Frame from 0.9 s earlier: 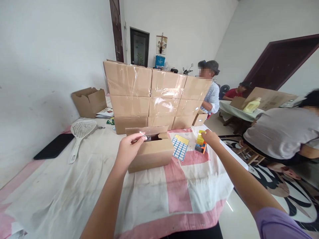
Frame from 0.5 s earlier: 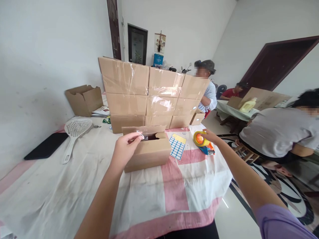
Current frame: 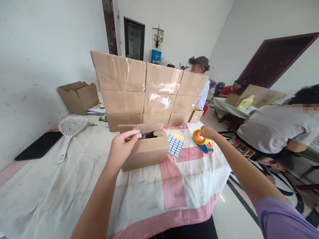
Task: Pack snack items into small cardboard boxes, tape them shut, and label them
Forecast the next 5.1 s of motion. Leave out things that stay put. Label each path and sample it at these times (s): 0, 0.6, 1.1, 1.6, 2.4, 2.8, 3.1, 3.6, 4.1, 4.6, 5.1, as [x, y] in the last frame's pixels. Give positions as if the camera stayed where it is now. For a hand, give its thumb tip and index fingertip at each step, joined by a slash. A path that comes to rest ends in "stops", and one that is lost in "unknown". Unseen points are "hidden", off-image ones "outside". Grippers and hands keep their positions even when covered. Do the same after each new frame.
tape dispenser with yellow roll: [202, 141] [204, 144] [209, 141] [212, 142] [210, 143] [211, 143] [210, 143] [213, 143] stops
strip of clear tape: [140, 134] [140, 135] [140, 135] [142, 134] [141, 134] [141, 135] [141, 134] [145, 136] [155, 138] [155, 134] [152, 136]
left hand: [140, 134]/[141, 132] [140, 135]/[140, 133] [139, 136]/[140, 134] [140, 137]/[141, 134] [140, 136]/[140, 133] [140, 136]/[141, 134] [140, 135]/[141, 133] [146, 138]/[145, 135] [125, 131]/[116, 120] [139, 139]/[138, 124] [140, 142]/[143, 141]
right hand: [198, 135]/[200, 130] [197, 141]/[201, 130] [202, 140]/[205, 130] [204, 141]/[207, 131] [207, 132]/[212, 133] [204, 135]/[211, 134] [204, 133]/[210, 129] [148, 137]/[148, 136] [159, 141]/[161, 146] [161, 138]/[159, 137] [155, 137]/[154, 136]

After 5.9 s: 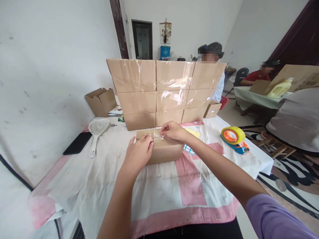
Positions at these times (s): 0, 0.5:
left hand: [150, 142]/[154, 142] [158, 148]/[160, 141]

